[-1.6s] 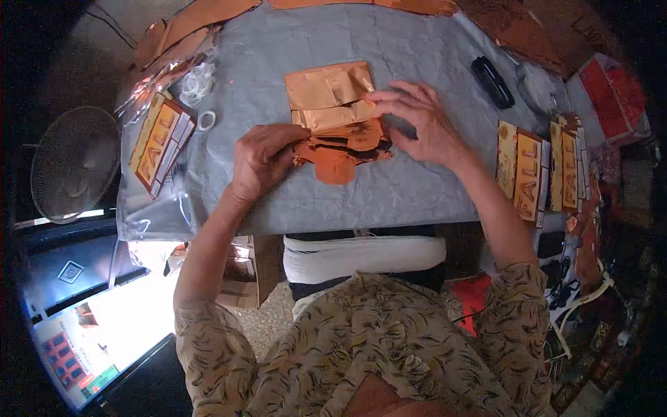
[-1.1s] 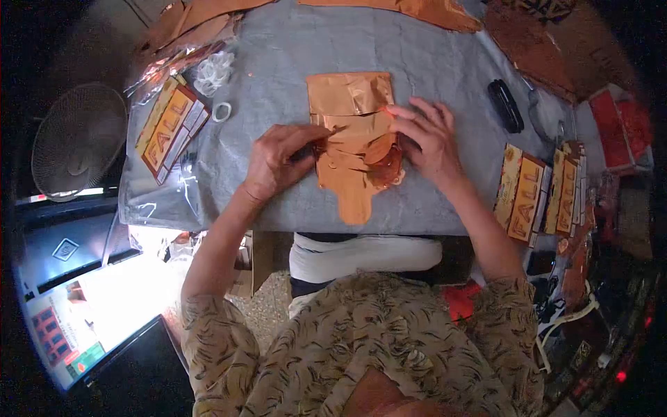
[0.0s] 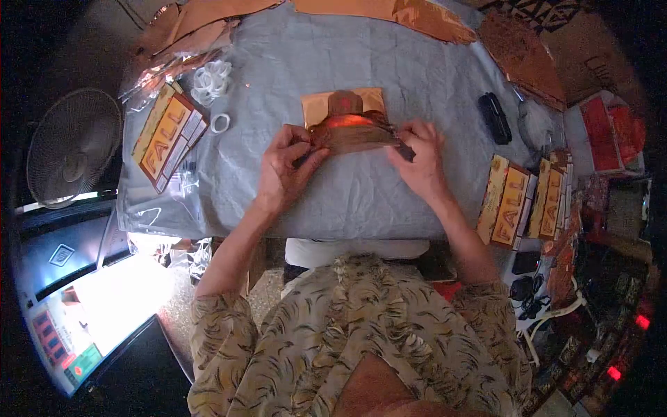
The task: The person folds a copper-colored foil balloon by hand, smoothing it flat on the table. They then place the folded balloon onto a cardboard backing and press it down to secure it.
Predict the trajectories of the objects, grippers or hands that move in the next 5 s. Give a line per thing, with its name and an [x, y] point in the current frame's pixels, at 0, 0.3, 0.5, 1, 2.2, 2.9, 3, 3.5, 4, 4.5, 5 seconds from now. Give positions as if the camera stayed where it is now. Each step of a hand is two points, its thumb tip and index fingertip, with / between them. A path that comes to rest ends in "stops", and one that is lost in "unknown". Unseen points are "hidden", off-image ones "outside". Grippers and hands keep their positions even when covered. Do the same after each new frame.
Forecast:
left hand: [323, 156]/[315, 148] [323, 156]/[315, 146] [324, 158]/[315, 149] [322, 155]/[315, 145] [339, 162]/[341, 128] [318, 140]/[313, 110] [320, 134]/[312, 106] [343, 124]/[331, 97] [347, 128]/[341, 120] [330, 118]/[315, 111] [331, 118]/[314, 107]
right hand: [390, 151]/[394, 139] [385, 148]/[396, 140] [384, 149]/[397, 144] [375, 159]/[384, 121] [340, 168]/[344, 123] [356, 160]/[370, 113] stops

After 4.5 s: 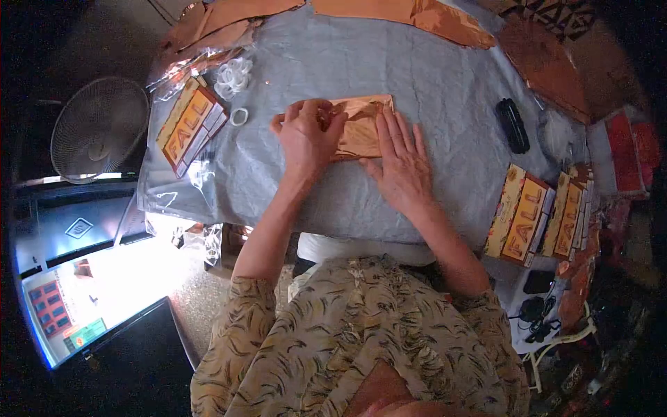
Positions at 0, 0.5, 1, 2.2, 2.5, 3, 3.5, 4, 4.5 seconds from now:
copper foil balloon: [357, 128] [357, 125] [349, 127] [363, 131] [366, 131] [360, 123] [358, 125] [355, 169] [375, 176]
left hand: [342, 117]/[328, 109] [343, 117]/[327, 106] [324, 148]/[293, 123] [348, 150]/[347, 110] [349, 151]/[350, 110] [345, 155]/[345, 113] [325, 156]/[341, 136] [310, 157]/[326, 137] [358, 177]/[362, 171]
right hand: [365, 161]/[383, 114] [341, 174]/[355, 124] [338, 173]/[349, 122] [397, 105]/[410, 76] [427, 117]/[425, 95] [355, 163]/[350, 140] [352, 161]/[349, 138] [374, 168]/[371, 175] [407, 139]/[405, 141]

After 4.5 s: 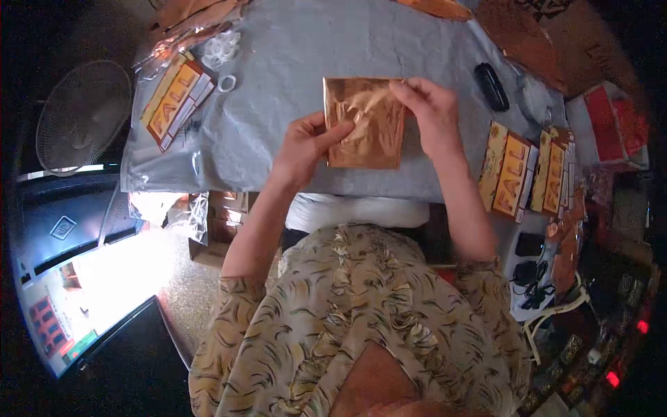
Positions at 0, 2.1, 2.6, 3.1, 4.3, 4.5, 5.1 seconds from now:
copper foil balloon: [365, 123] [539, 225] [447, 126] [418, 124] [358, 109] stops
cardboard backing sheet: hidden [544, 95] [357, 112] stops
small white ribbon coil: [227, 83] [227, 83] [226, 82] [308, 87] hidden hidden hidden
left hand: [348, 124]/[351, 121] [507, 101]/[509, 76] [237, 98]/[234, 88] [299, 97]/[298, 92] [367, 124]/[378, 88] [374, 126]/[382, 88] [376, 129]/[379, 81]
right hand: [394, 86]/[391, 91] [547, 215]/[545, 198] [467, 153]/[458, 138] [438, 143]/[429, 144] [382, 108]/[380, 113] [388, 110]/[392, 112] [385, 119]/[384, 92]

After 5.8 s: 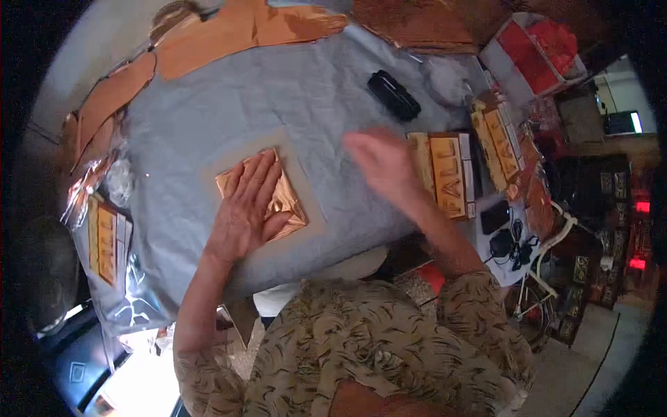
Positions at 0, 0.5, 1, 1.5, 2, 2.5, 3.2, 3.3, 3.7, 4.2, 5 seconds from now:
thin white plastic straw: hidden hidden hidden [253, 138] [253, 139] [254, 146] [330, 163] [340, 179] [303, 249] [296, 244] hidden
right hand: [353, 147]/[349, 136] [441, 70]/[442, 68] [388, 46]/[385, 35] [263, 119]/[258, 119] [261, 120]/[257, 122] [252, 123]/[252, 128] [346, 161]/[343, 156] [353, 187]/[352, 182] [319, 259]/[316, 252] [309, 256]/[308, 253] [438, 121]/[444, 117]

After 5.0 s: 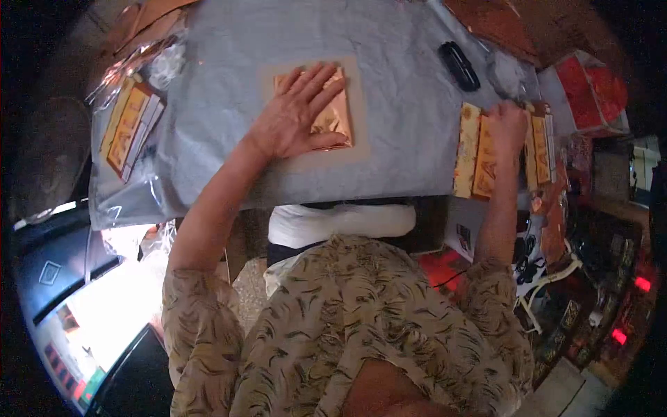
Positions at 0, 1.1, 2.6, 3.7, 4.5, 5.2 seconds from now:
copper foil balloon: [315, 111] [317, 112] [322, 110] [407, 106] [393, 182] [397, 172]
cardboard backing sheet: [316, 113] [316, 113] [320, 110] [363, 119] [392, 182] [404, 173]
left hand: [344, 137]/[343, 79] [342, 144]/[333, 69] [330, 159]/[318, 71] [321, 117]/[321, 110] [480, 103]/[487, 100] [444, 122]/[451, 117]
right hand: [493, 102]/[498, 102] [350, 137]/[338, 76] [342, 108]/[345, 112] [415, 100]/[357, 78] [423, 199]/[419, 194] [429, 190]/[424, 184]

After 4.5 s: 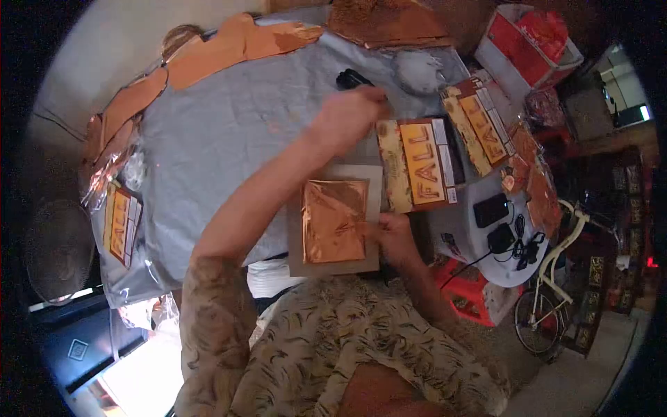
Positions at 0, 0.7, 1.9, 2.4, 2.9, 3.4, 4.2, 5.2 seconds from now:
copper foil balloon: [335, 221] [328, 213] [255, 183] [254, 183] [257, 188] [279, 181] [316, 174] [295, 196]
cardboard backing sheet: [335, 221] [327, 214] [243, 192] [242, 193] [244, 198] [268, 189] [309, 177] [289, 200]
clear plastic bag: hidden hidden [131, 280] [132, 282] [134, 290] [155, 278] [219, 192] [214, 196]
left hand: [373, 120]/[382, 112] [326, 161]/[333, 153] [135, 275]/[128, 267] [150, 298]/[136, 281] [149, 302]/[144, 293] [159, 282]/[156, 276] [234, 204]/[219, 195] [226, 207]/[221, 201]
right hand: [360, 228]/[359, 224] [356, 220]/[352, 215] [273, 186]/[275, 180] [273, 188]/[276, 181] [276, 194]/[279, 186] [303, 191]/[301, 182] [343, 183]/[340, 174] [320, 193]/[319, 190]

